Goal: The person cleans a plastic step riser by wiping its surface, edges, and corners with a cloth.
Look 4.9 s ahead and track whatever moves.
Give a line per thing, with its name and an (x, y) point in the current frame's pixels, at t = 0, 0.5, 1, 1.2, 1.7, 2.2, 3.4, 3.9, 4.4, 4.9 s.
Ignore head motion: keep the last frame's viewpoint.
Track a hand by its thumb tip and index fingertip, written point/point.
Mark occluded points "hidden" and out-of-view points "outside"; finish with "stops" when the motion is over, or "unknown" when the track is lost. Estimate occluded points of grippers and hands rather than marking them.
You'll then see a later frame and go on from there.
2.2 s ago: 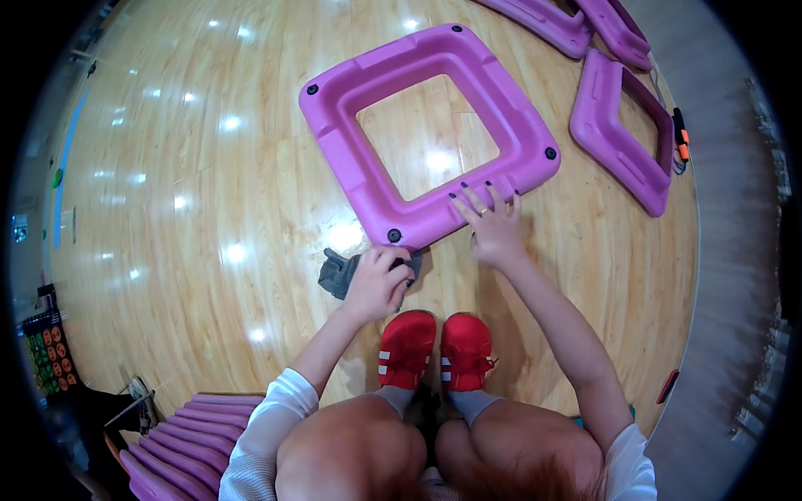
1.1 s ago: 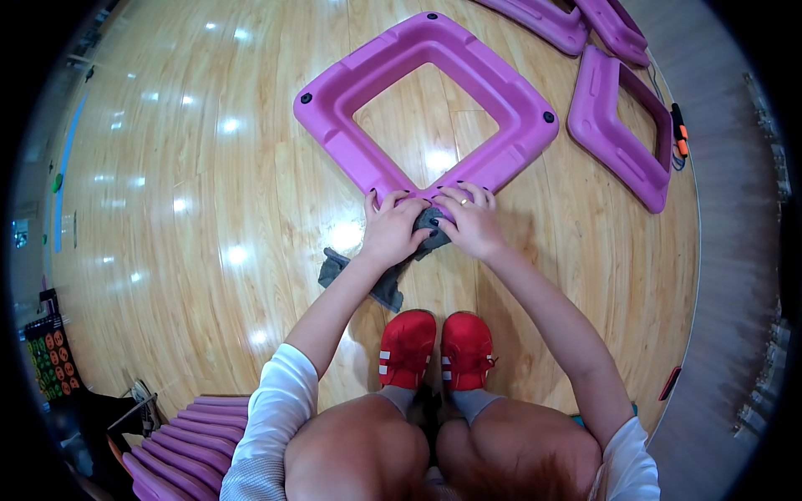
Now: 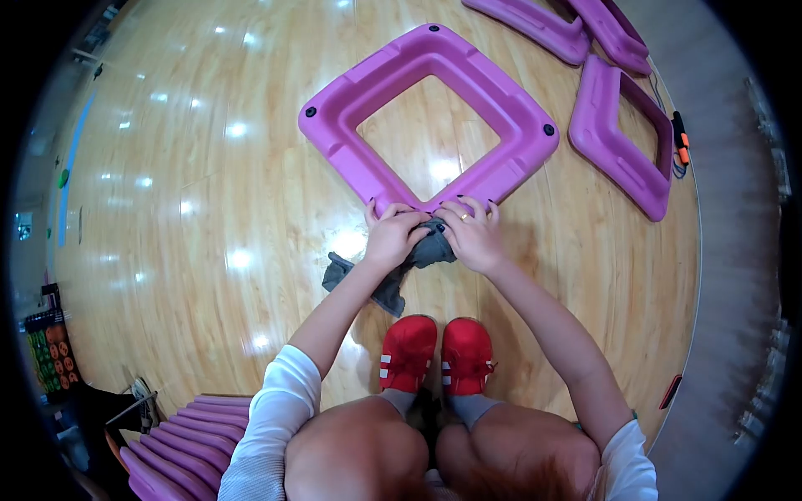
purple plastic step riser: (429, 129) (424, 130) (423, 131) (425, 130) (423, 140) (414, 170) (387, 199) (387, 199) (384, 193) (384, 193)
dark gray cloth: (407, 261) (406, 265) (406, 264) (406, 265) (486, 258) (501, 254) (520, 239) (516, 241) (504, 247) (510, 244)
left hand: (426, 232)/(426, 219) (422, 249)/(428, 224) (422, 231)/(428, 224) (425, 237)/(428, 219) (421, 239)/(419, 223) (414, 294)/(396, 261) (441, 294)/(426, 260) (442, 292)/(427, 259) (442, 284)/(425, 247) (440, 284)/(424, 247)
right hand: (447, 230)/(441, 213) (449, 233)/(442, 216) (446, 236)/(442, 216) (442, 255)/(444, 232) (556, 226)/(548, 224) (546, 224)/(546, 211) (470, 235)/(472, 231) (464, 243)/(462, 231) (442, 259)/(444, 253) (449, 248)/(451, 242)

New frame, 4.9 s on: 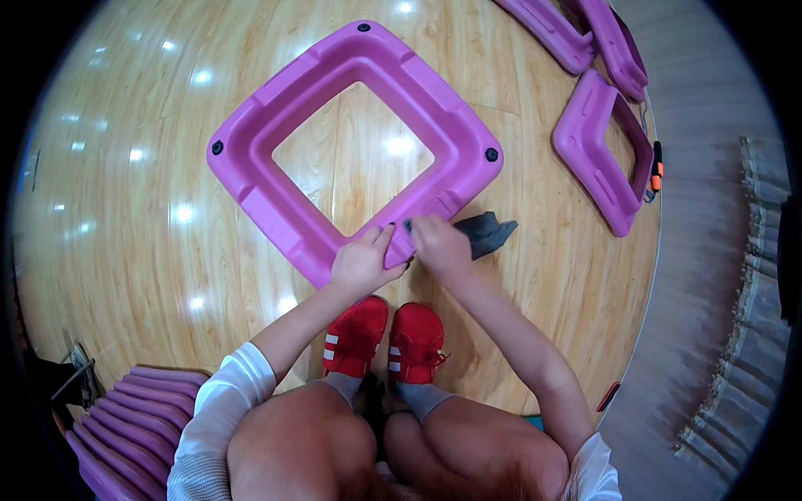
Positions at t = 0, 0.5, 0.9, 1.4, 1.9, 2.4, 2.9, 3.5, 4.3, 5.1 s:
right hand: (417, 228)/(420, 223) (443, 207)/(445, 200) (407, 239)/(408, 233) (429, 213)/(429, 208) (422, 228)/(420, 218) (409, 241)/(405, 230) (441, 216)/(439, 205) (445, 216)/(442, 206) (450, 221)/(443, 206) (449, 221)/(448, 211)

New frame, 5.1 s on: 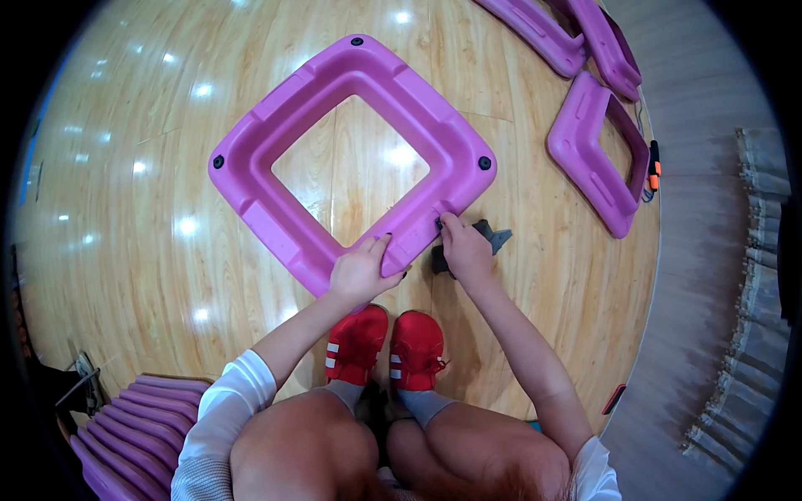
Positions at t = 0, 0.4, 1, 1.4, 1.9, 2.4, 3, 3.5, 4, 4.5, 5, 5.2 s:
dark gray cloth: (490, 239) (472, 245) (471, 246) (468, 245) (468, 245) (469, 244) (475, 240) (483, 237) (490, 239) stops
right hand: (444, 229)/(444, 219) (399, 245)/(400, 240) (397, 251)/(398, 248) (406, 259)/(406, 258) (405, 260)/(403, 256) (398, 260)/(396, 253) (423, 241)/(426, 232) (443, 241)/(449, 234) (441, 231)/(443, 224) (452, 245)/(452, 238) stops

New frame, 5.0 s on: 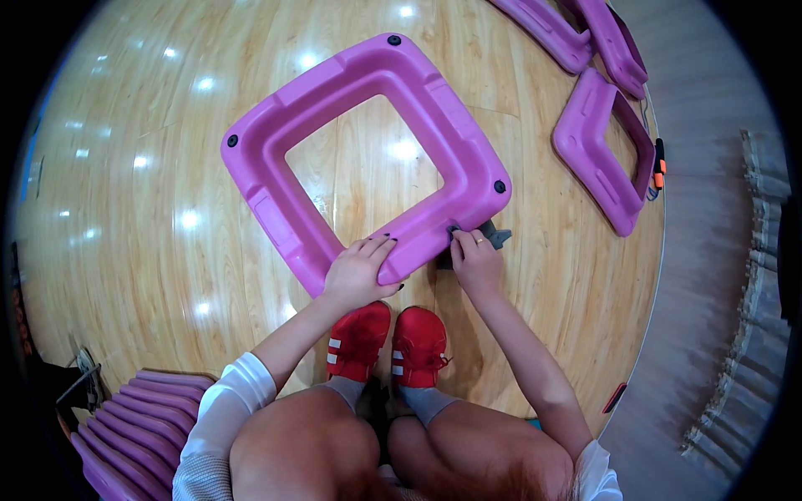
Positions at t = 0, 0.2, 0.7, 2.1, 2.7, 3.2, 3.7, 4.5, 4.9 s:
dark gray cloth: (494, 237) (495, 236) (494, 236) (494, 237) (493, 236) (495, 237) (492, 238) (476, 245) (492, 238)
right hand: (455, 239)/(456, 234) (456, 238)/(457, 230) (454, 237)/(457, 234) (453, 233)/(453, 224) (450, 227)/(452, 218) (452, 229)/(454, 220) (457, 242)/(459, 232) (412, 265)/(408, 252) (447, 231)/(448, 220)

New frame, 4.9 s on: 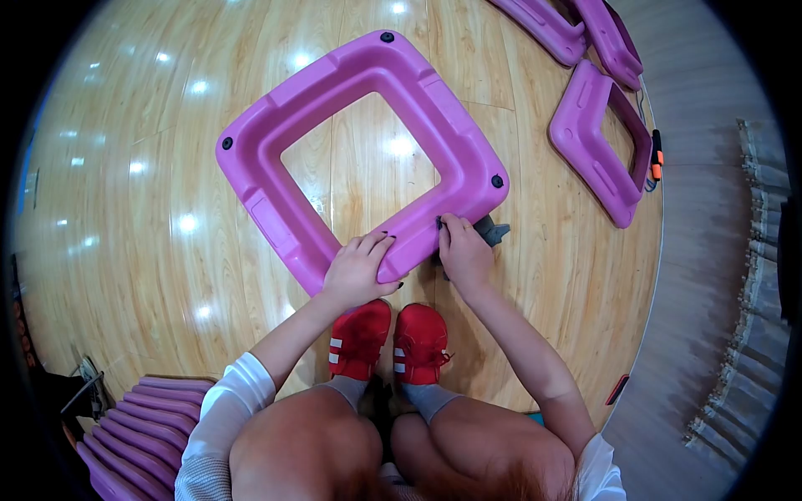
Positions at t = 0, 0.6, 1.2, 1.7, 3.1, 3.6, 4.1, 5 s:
dark gray cloth: (490, 233) (489, 234) (480, 238) (478, 241) (471, 244) stops
right hand: (445, 227)/(446, 216) (446, 238)/(446, 228) (428, 255)/(429, 243) (410, 252)/(409, 243) (404, 274)/(398, 262) (404, 278)/(403, 269) (404, 278)/(401, 267) (396, 267)/(394, 257)

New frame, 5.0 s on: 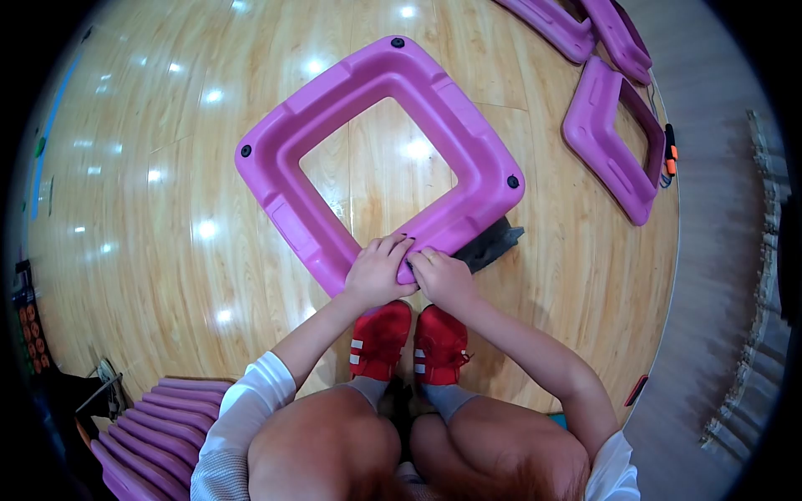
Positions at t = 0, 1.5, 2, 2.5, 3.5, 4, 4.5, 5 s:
purple plastic step riser: (380, 173) (380, 172) (383, 156) (375, 146) (376, 164) stops
dark gray cloth: (490, 245) (506, 234) (478, 245) (477, 260) (489, 237) (501, 229) (494, 234) (487, 241)
left hand: (411, 285)/(408, 240) (414, 284)/(408, 238) (342, 264)/(337, 221) (390, 251)/(371, 214) (414, 276)/(408, 224) stops
right hand: (416, 269)/(414, 259) (468, 230)/(469, 218) (477, 203)/(477, 197) (467, 227)/(468, 219) (430, 258)/(432, 247) (460, 226)/(462, 218) (446, 240)/(446, 232) (426, 261)/(425, 252)

